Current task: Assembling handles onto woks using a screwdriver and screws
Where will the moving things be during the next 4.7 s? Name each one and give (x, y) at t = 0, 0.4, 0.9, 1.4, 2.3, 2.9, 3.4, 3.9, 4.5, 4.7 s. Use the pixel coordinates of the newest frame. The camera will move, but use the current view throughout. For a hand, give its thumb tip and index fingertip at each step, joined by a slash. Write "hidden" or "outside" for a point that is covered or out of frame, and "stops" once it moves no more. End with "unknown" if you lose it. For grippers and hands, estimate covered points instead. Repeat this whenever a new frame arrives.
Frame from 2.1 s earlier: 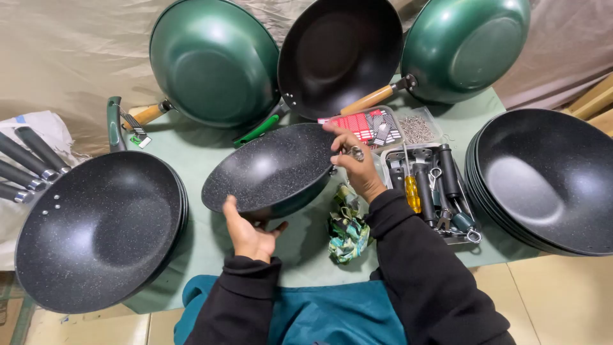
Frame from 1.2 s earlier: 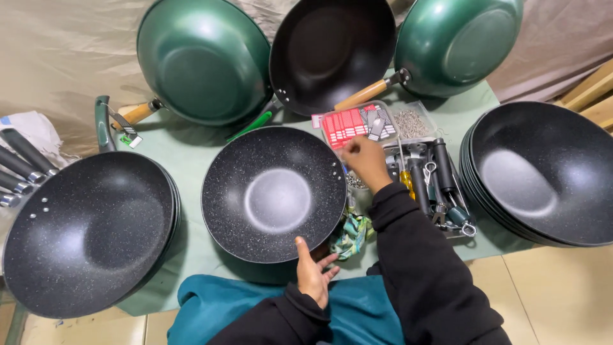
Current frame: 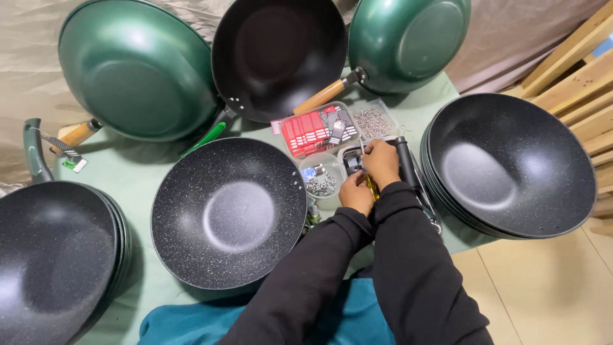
yellow-handled screwdriver: (369, 176) (371, 177) (336, 155) (253, 190) (262, 199) stops
left hand: (363, 181)/(362, 171) (367, 181)/(363, 170) (337, 181)/(334, 171) (245, 203)/(247, 195) (254, 206)/(253, 198) stops
right hand: (363, 157)/(366, 154) (366, 152)/(369, 147) (342, 131)/(353, 126) (309, 149)/(312, 148) (307, 170)/(306, 171) (301, 174)/(303, 174) (300, 177)/(304, 178) stops

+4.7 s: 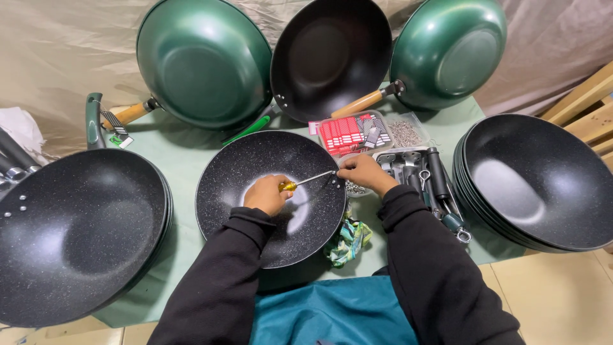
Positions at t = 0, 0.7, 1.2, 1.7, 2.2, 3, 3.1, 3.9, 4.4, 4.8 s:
left hand: (291, 193)/(289, 185) (286, 192)/(282, 181) (287, 183)/(278, 179) stops

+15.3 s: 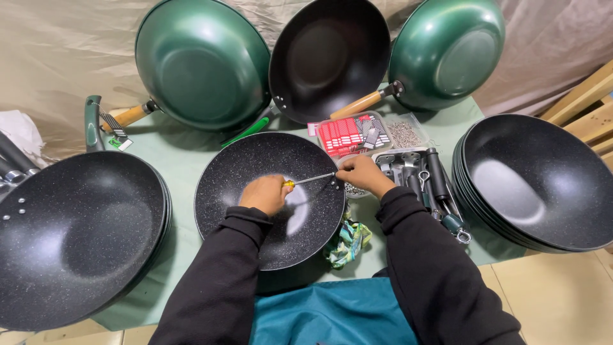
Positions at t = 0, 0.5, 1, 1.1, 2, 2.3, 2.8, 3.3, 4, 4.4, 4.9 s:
left hand: (289, 189)/(281, 189) (291, 188)/(282, 189) (291, 190)/(283, 183) (289, 189)/(282, 182) (284, 198)/(278, 191) (287, 199)/(281, 192) (291, 199)/(285, 191) (294, 197)/(286, 191) (286, 193)/(281, 187) (279, 193)/(275, 188) (278, 197)/(273, 189)
right hand: (336, 175)/(339, 175) (335, 175)/(338, 176) (335, 175)/(337, 175) (335, 175)/(338, 175) (337, 171)/(342, 161) (336, 172)/(341, 163) (338, 173)/(341, 164) (337, 173)/(340, 167) (335, 176)/(336, 171) (333, 179)/(332, 174) (332, 178)/(331, 175)

